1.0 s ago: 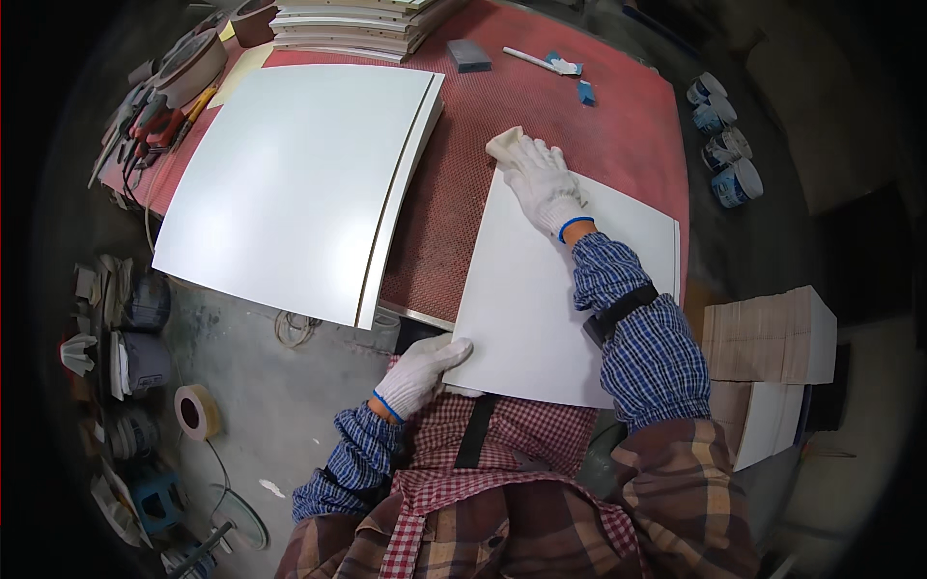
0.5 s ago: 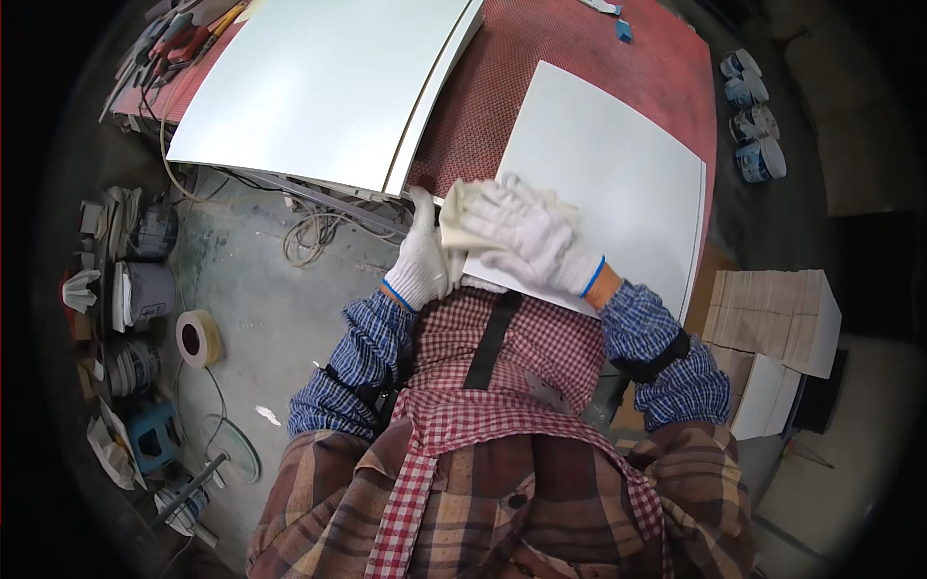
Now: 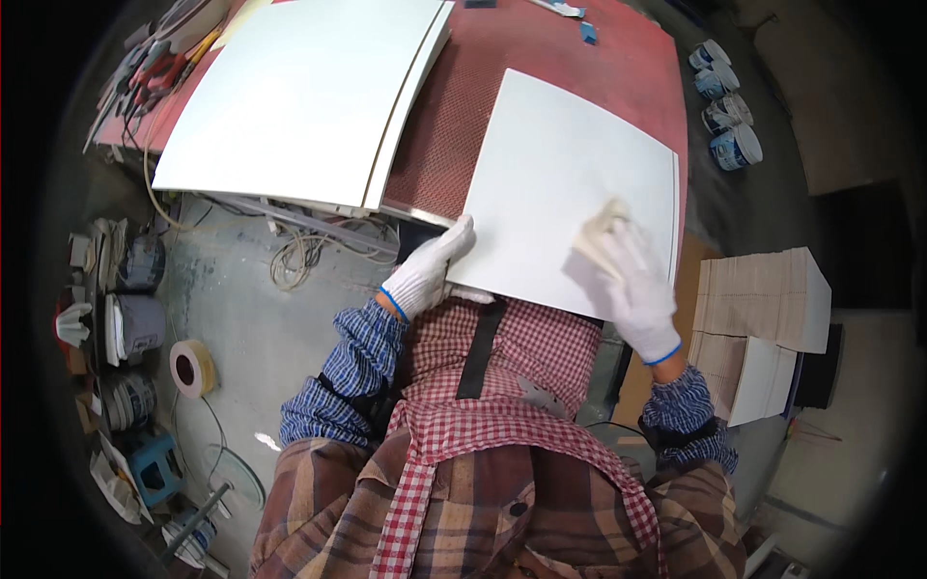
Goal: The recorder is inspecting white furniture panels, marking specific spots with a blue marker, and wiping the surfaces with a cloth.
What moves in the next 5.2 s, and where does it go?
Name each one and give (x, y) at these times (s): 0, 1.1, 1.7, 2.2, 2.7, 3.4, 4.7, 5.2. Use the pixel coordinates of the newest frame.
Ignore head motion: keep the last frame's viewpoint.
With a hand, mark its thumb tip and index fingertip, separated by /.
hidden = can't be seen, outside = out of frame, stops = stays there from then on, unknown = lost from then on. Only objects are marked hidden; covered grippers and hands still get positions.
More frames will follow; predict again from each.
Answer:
white furniture panel: (571, 195) (553, 217) (573, 214) (581, 211) (565, 208) (576, 210) (599, 208) (495, 77)
beige wiping cloth: (604, 236) (661, 165) (546, 270) (509, 267) (663, 253) (506, 141) hidden (686, 226)
left hand: (464, 215)/(478, 230) (459, 284)/(449, 247) (424, 205)/(461, 221) (439, 212)/(460, 218) (441, 222)/(454, 229) (406, 211)/(472, 245) (516, 248)/(517, 249) (324, 171)/(342, 184)
right hand: (602, 278)/(610, 232) (633, 159)/(647, 141) (498, 295)/(507, 248) (461, 290)/(475, 239) (629, 262)/(646, 231) (474, 166)/(474, 129) (669, 314)/(667, 302) (704, 211)/(698, 208)

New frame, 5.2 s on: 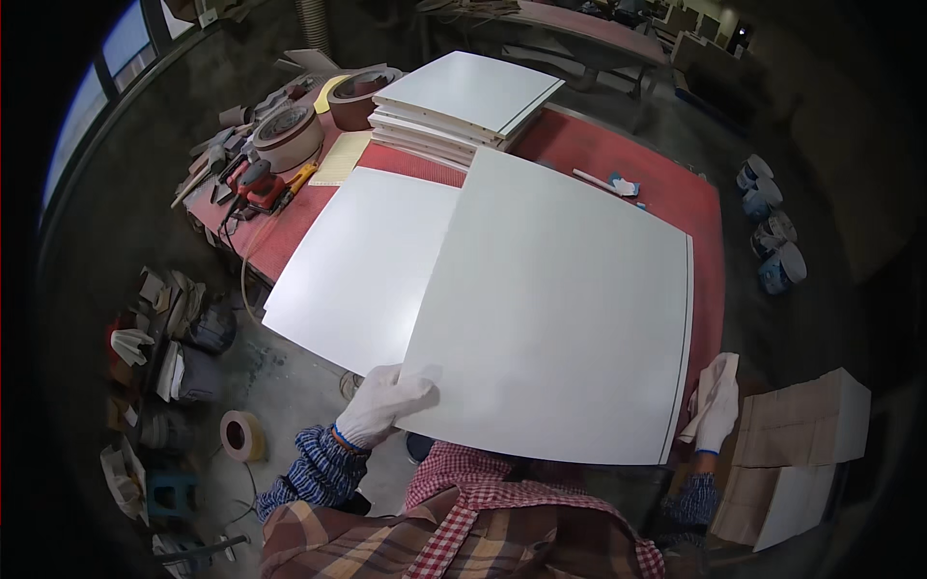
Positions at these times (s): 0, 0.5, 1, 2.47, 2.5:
white furniture panel: (558, 311) (404, 281) (397, 270) stops
beige wiping cloth: (710, 394) (631, 278) (529, 166) stops
left hand: (429, 380)/(438, 381) (289, 347)/(293, 356) (291, 319)/(293, 341) (294, 299)/(292, 283) (292, 302)/(291, 285)
right hand: (727, 379)/(726, 372) (604, 186)/(611, 183) (527, 200)/(563, 181) (492, 297)/(507, 326) (491, 297)/(505, 325)

